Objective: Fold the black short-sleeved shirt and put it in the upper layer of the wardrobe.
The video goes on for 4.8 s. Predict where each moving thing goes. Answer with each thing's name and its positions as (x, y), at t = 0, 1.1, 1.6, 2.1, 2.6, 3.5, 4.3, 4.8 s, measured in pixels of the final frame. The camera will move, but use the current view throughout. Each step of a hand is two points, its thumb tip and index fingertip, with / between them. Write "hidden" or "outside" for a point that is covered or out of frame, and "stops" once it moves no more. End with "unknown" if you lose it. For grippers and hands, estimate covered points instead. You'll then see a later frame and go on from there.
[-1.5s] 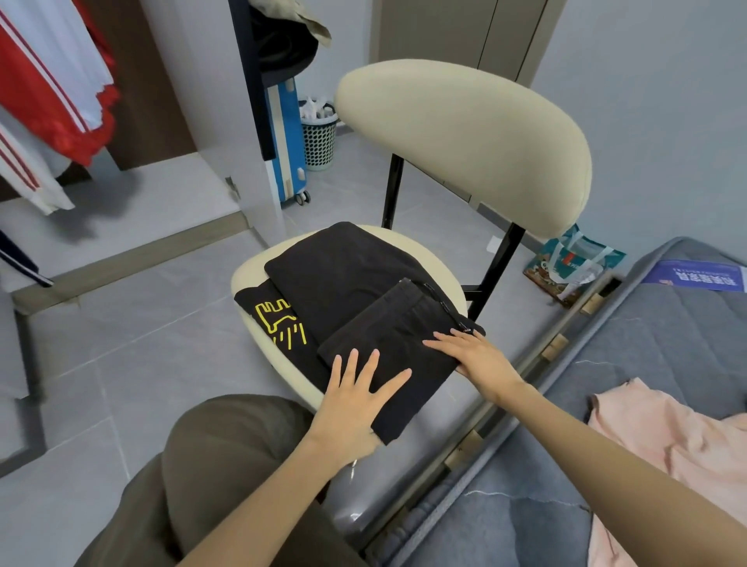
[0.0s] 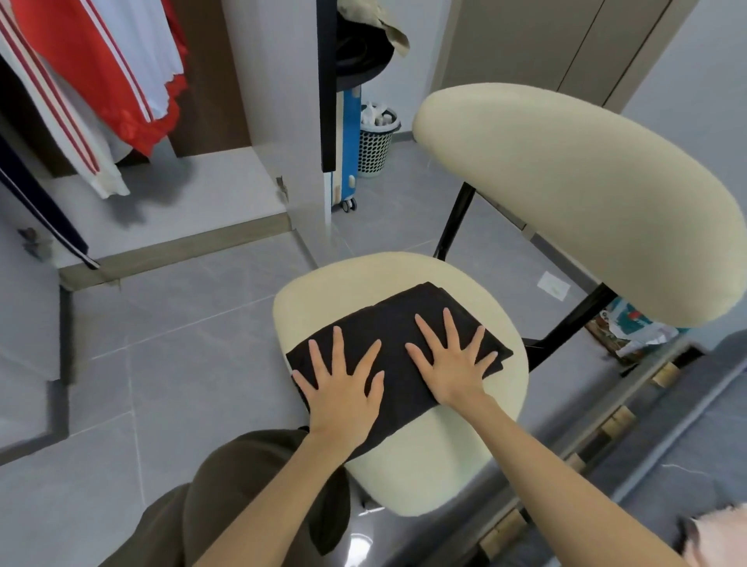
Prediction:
black short-sleeved shirt: (394, 357) (397, 356) (384, 360) (335, 346) (163, 149) hidden hidden outside
left hand: (379, 372)/(371, 334) (372, 374)/(322, 342) (370, 366)/(319, 333) (293, 333)/(264, 299) (52, 88)/(14, 48) unknown
right hand: (410, 343)/(421, 315) (420, 330)/(452, 298) (420, 331)/(445, 308) (371, 320)/(394, 284) (198, 78)/(224, 39) unknown

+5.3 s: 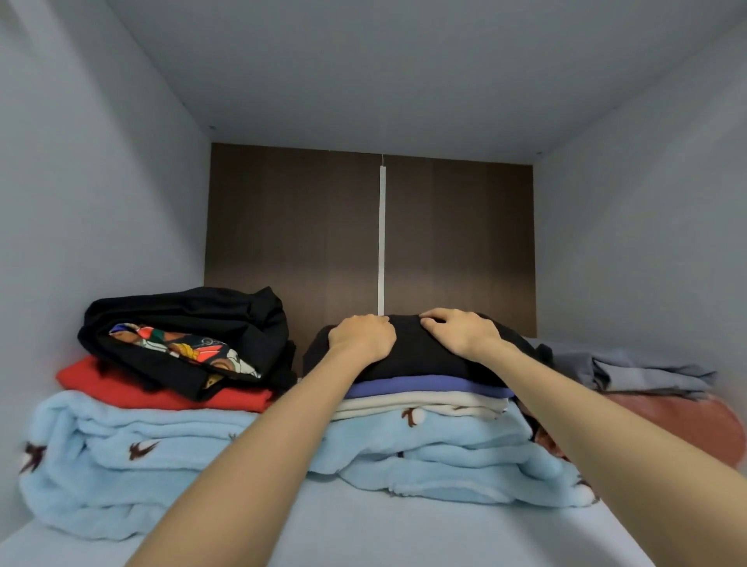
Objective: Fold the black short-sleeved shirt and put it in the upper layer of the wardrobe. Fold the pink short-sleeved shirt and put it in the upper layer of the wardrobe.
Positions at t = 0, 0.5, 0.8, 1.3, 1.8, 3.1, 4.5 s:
black short-sleeved shirt: (411, 348) (417, 347) (443, 357) stops
left hand: (382, 320)/(382, 319) (391, 314)/(387, 301) (421, 305)/(419, 278) unknown
right hand: (424, 314)/(417, 316) (441, 310)/(441, 301) (485, 319)/(472, 305) unknown

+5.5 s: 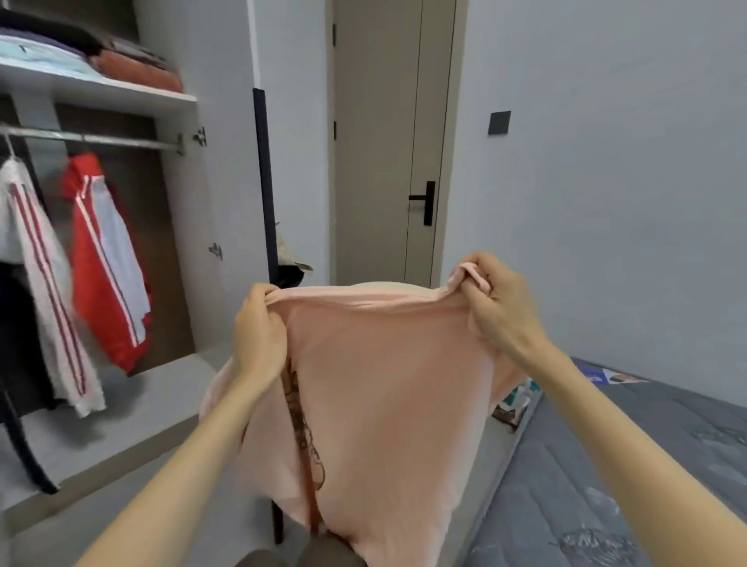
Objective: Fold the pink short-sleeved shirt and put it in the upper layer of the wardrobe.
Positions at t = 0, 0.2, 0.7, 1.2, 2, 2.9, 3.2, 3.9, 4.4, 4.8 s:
pink short-sleeved shirt: (373, 409) (362, 390) (365, 407) (361, 424) (355, 436) (336, 431) (327, 421) (335, 415) (336, 420) (341, 429)
left hand: (264, 312)/(279, 295) (258, 267)/(257, 254) (301, 330)/(309, 324) (333, 383)/(340, 362) (319, 437)/(324, 426) (261, 432)/(265, 432) (242, 403)/(247, 403) (297, 418)/(305, 403) (297, 418)/(301, 415) (314, 411)/(304, 408)
right hand: (468, 282)/(452, 286) (467, 256)/(471, 251) (421, 317)/(425, 324) (401, 389)/(406, 376) (400, 446)/(397, 447) (295, 404)/(291, 404) (292, 387)/(289, 387) (317, 367)/(315, 368) (326, 396)/(315, 399) (333, 412)/(339, 417)

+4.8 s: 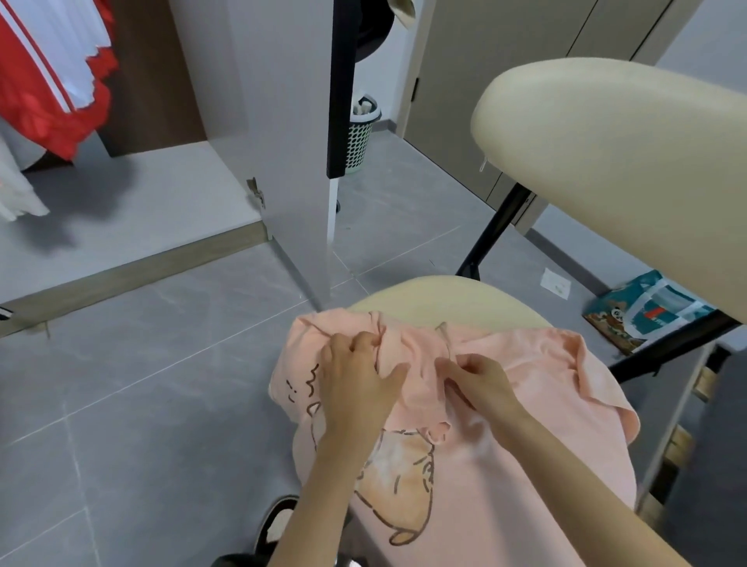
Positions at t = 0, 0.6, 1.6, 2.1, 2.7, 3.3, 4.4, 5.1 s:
pink short-sleeved shirt: (473, 450) (483, 464) (460, 443) (460, 450) (462, 442) (457, 447) (486, 467) (485, 493)
left hand: (401, 358)/(377, 338) (380, 344)/(356, 338) (297, 307)/(297, 326) (285, 310)/(293, 333) (298, 316)/(304, 332) (292, 305)/(275, 291) (297, 365)/(270, 329) (319, 532)/(307, 474)
right hand: (436, 362)/(451, 383) (453, 367)/(469, 387) (415, 329)/(416, 347) (429, 366)/(436, 384) (381, 341)/(385, 336) (403, 342)/(399, 320) (418, 424)/(412, 406) outside

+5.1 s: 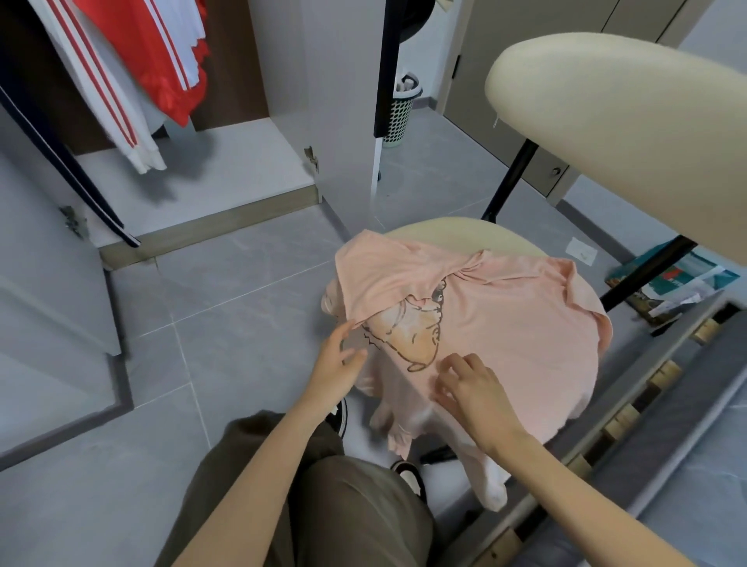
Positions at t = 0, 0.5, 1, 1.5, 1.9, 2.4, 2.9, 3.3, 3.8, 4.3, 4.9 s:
pink short-sleeved shirt: (473, 333) (471, 342) (471, 340) (475, 360) (468, 364) (472, 364) (475, 346) (470, 333) (464, 339) (466, 342) (462, 331)
left hand: (364, 349)/(357, 319) (404, 437)/(389, 396) (417, 404)/(413, 401) (371, 369)/(378, 375) (360, 376)/(373, 376) (358, 482)/(350, 370) (337, 375)/(347, 370) (331, 310)/(338, 322) (352, 321)/(355, 318) (339, 335)/(338, 334) (320, 323)/(348, 341)
right hand: (437, 398)/(445, 392) (444, 389)/(442, 383) (481, 352)/(478, 364) (422, 435)/(425, 415) (376, 429)/(373, 424) (396, 333)/(403, 351) (425, 336)/(434, 354) (436, 319)/(441, 328) (388, 338)/(373, 307) (379, 334)/(376, 318) (375, 329)/(373, 313)

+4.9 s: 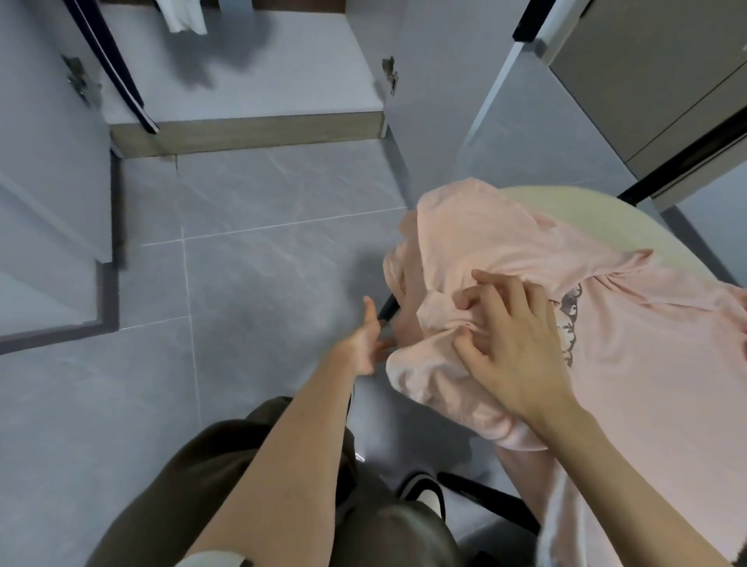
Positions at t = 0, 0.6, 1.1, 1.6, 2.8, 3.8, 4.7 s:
pink short-sleeved shirt: (589, 368) (599, 382) (696, 426) (692, 440) (662, 419) (682, 447) (668, 452)
left hand: (365, 291)/(392, 321) (371, 298)/(375, 305) (496, 288)/(505, 232) (680, 424)/(654, 407) (723, 225)/(721, 207) (509, 511)/(476, 405) (447, 438)/(453, 411)
right hand: (465, 333)/(466, 307) (466, 333)/(464, 308) (598, 330)/(574, 306) outside (684, 361)/(662, 375) (642, 550)/(696, 501) (678, 509)/(666, 443)

